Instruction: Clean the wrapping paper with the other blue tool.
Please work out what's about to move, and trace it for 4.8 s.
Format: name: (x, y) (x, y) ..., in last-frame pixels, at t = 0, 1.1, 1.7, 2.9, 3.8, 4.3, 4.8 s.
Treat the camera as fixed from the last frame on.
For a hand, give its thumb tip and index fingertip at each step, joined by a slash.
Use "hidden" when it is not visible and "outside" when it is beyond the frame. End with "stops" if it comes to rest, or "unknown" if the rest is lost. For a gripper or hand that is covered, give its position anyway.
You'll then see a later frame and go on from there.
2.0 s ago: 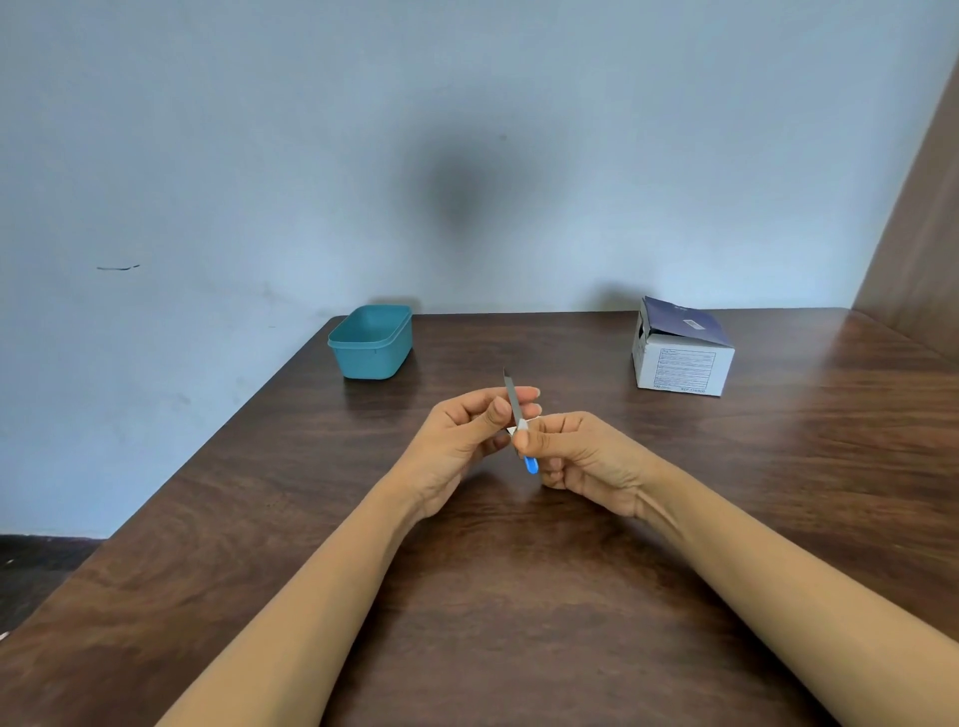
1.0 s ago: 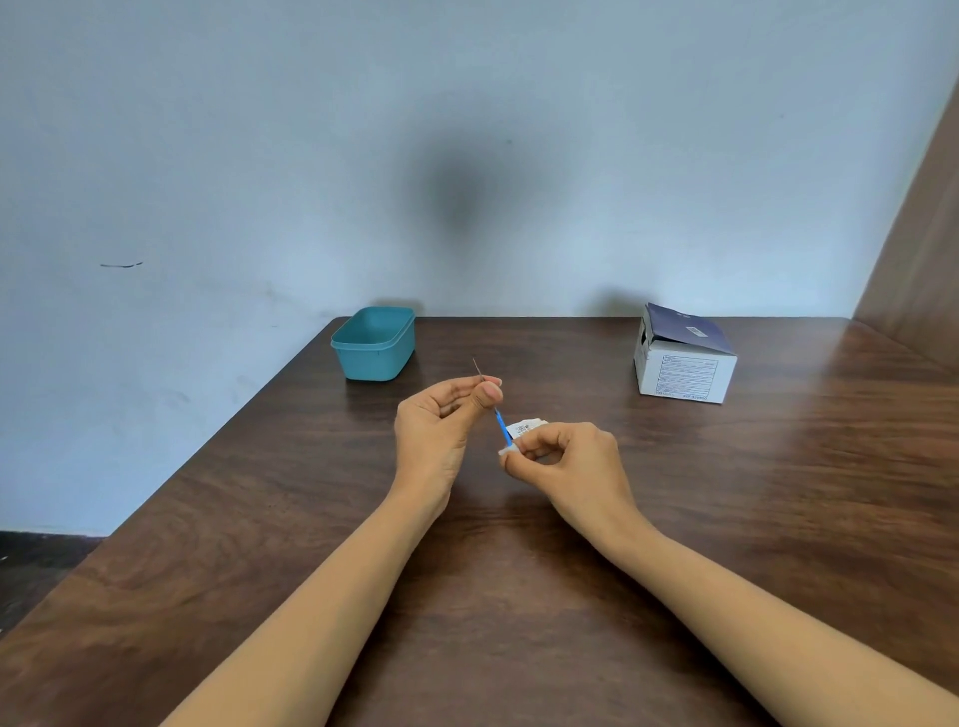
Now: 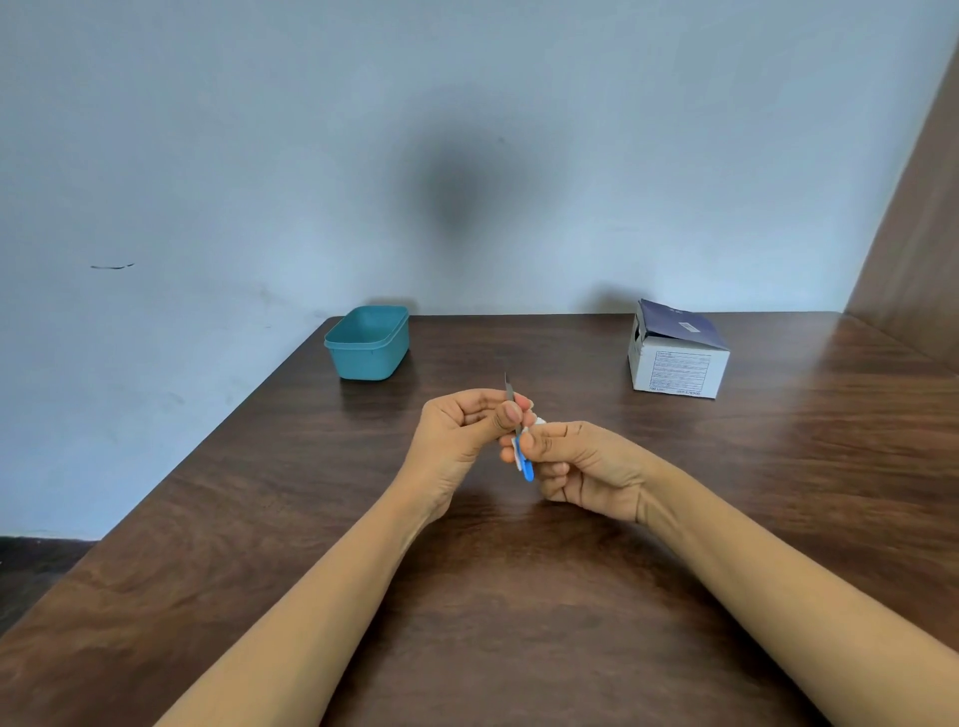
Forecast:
metal nail file with blue handle: (518, 432) (509, 412) (546, 392) (544, 408) (367, 336) hidden hidden
small white wipe: (518, 453) (527, 443) (549, 390) (606, 378) (549, 342) stops
left hand: (520, 408)/(529, 402) (507, 398)/(517, 391) (512, 391)/(528, 409) (528, 443)/(536, 470) (337, 312)/(343, 325) (367, 327)/(361, 319) (354, 310)/(356, 302)
right hand: (515, 446)/(501, 451) (515, 461)/(518, 467) (534, 398)/(528, 398) (597, 369)/(609, 367) (537, 345)/(548, 340) stops

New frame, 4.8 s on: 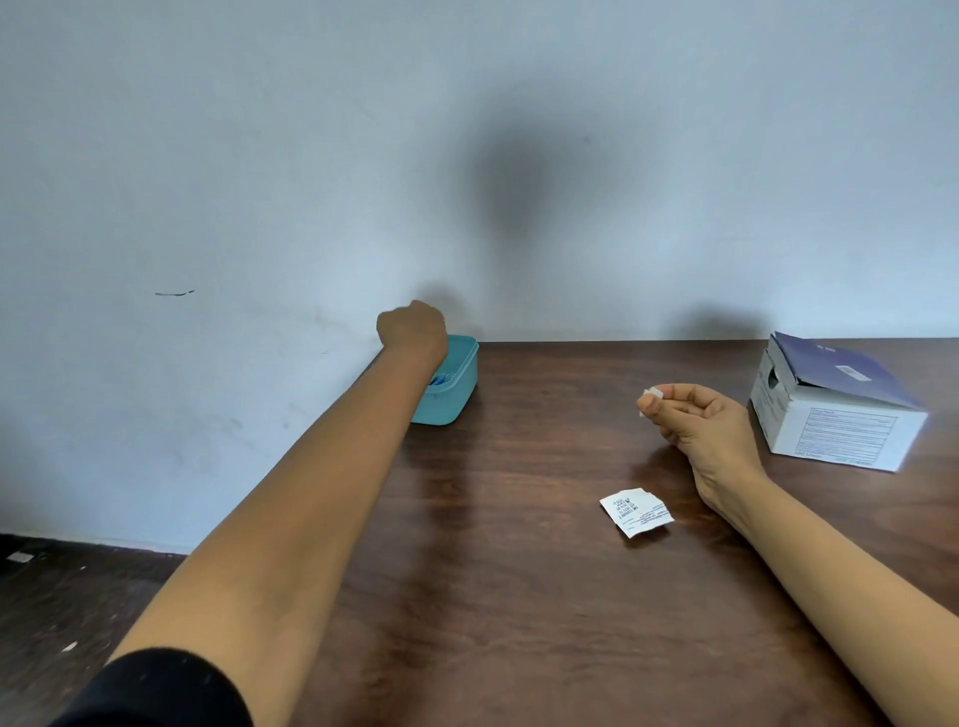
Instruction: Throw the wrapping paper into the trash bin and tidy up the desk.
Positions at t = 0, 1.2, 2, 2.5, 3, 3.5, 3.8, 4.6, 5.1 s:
small white wipe: (652, 394) (708, 468) (708, 491) (709, 508) hidden hidden hidden hidden hidden
white printed paper wrapper: (635, 511) (643, 510) (701, 522) (720, 534) (700, 525) (695, 527) (703, 531) (826, 624) outside
left hand: (416, 347)/(419, 336) (633, 500)/(620, 491) (685, 506)/(686, 499) (719, 529)/(710, 508) (689, 508)/(688, 502) (668, 503)/(697, 496) (676, 506)/(682, 489) (766, 584)/(784, 581) outside
right hand: (636, 398)/(651, 391) (706, 462)/(708, 452) (709, 530)/(727, 516) (703, 535)/(733, 521) (698, 524)/(709, 511) (720, 514)/(698, 517) (718, 523)/(697, 522) (814, 592)/(837, 631) outside

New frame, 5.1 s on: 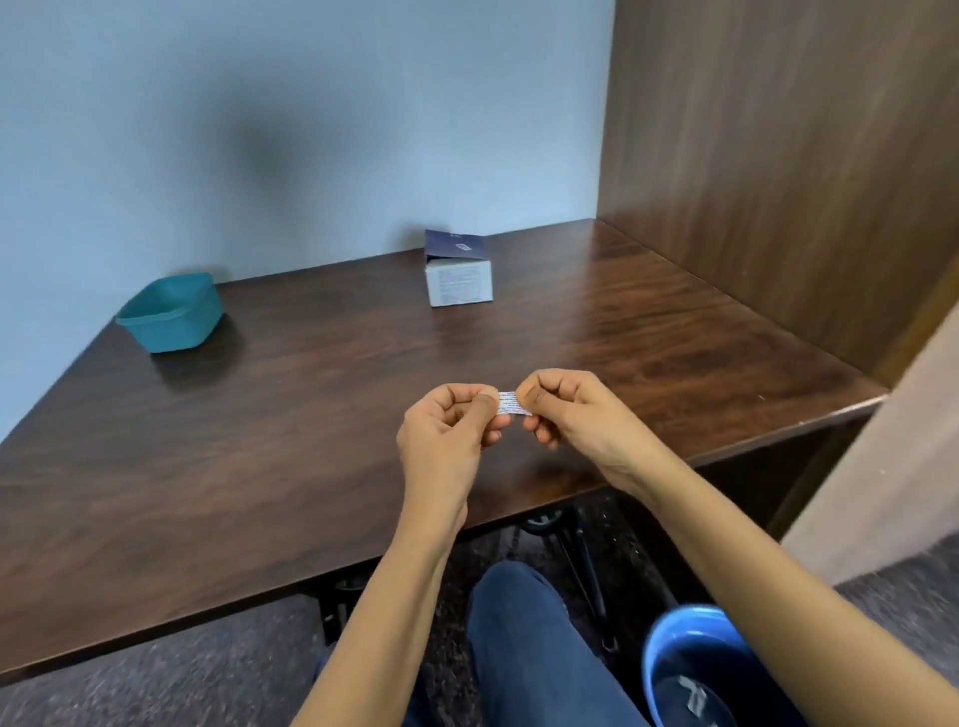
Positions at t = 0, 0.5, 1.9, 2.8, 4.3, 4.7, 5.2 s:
white printed paper wrapper: (512, 403) (714, 551) hidden hidden hidden hidden hidden
teal plastic container: (171, 313) (171, 313) (171, 313) (171, 313) (171, 313) (166, 305) (202, 300)
white cardboard box with purple lid: (457, 270) (457, 270) (457, 270) (457, 270) (457, 270) (448, 265) (427, 266)
left hand: (487, 395)/(493, 394) (694, 534)/(712, 544) (679, 520)/(700, 524) (414, 296)/(412, 296) (197, 325)/(54, 335) (204, 323)/(80, 331) (244, 316)/(173, 321)
right hand: (518, 387)/(515, 409) (713, 545)/(718, 559) (732, 592)/(713, 584) (504, 283)/(498, 285) (411, 300)/(451, 231) (430, 295)/(446, 252) (411, 290)/(428, 249)

